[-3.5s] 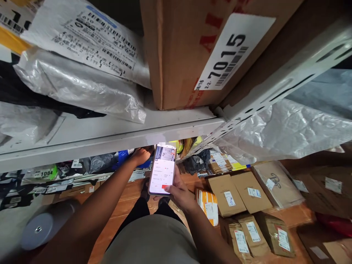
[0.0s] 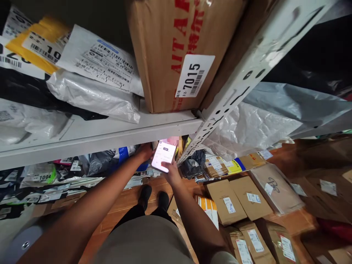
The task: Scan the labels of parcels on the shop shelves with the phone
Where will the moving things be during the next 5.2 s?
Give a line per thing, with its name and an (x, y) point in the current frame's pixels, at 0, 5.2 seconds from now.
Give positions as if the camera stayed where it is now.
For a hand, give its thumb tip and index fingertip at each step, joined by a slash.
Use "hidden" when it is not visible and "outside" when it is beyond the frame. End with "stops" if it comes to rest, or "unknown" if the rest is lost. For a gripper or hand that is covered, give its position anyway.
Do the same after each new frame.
smartphone: (164, 155) (145, 165)
right hand: (160, 164)/(163, 149) (147, 180)/(150, 155)

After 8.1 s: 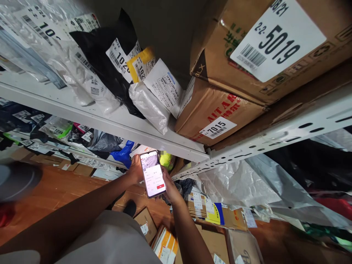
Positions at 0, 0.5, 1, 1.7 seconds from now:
smartphone: (153, 174) (153, 175) (153, 180) (162, 199)
right hand: (162, 173)/(156, 167) (156, 184)/(156, 168) (153, 198)/(158, 171) (162, 217)/(174, 190)

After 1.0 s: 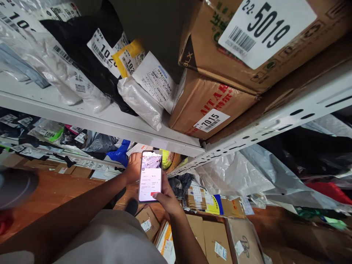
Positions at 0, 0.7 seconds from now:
smartphone: (151, 177) (161, 194)
right hand: (152, 195)/(155, 168) (161, 213)/(172, 185)

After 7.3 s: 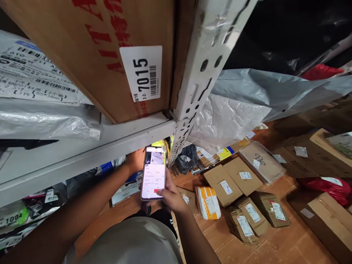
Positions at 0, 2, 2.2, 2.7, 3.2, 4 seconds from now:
smartphone: (154, 174) (173, 191) (172, 193) (170, 183) (170, 177) (171, 176)
neon yellow-green parcel bag: (159, 144) (155, 151) (157, 152) (147, 153) stops
left hand: (151, 158)/(153, 153) (153, 142)/(149, 140) (152, 148)/(140, 144) (142, 160)/(141, 158) (142, 161)/(144, 148) (146, 159)/(145, 147)
right hand: (156, 193)/(159, 165) (179, 213)/(174, 177) (178, 216)/(175, 179) (178, 189)/(170, 169) (180, 179)/(167, 163) (182, 178)/(169, 164)

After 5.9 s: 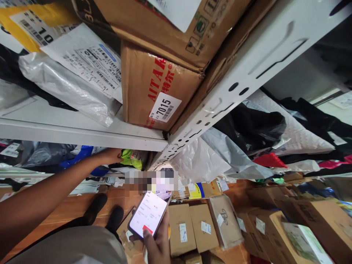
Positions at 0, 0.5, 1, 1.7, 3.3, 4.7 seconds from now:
smartphone: (151, 210) (145, 211) (144, 201) (141, 205) hidden hidden
right hand: (147, 228)/(163, 203) (145, 236)/(151, 193) (141, 223)/(152, 189) (139, 226)/(149, 192) unknown

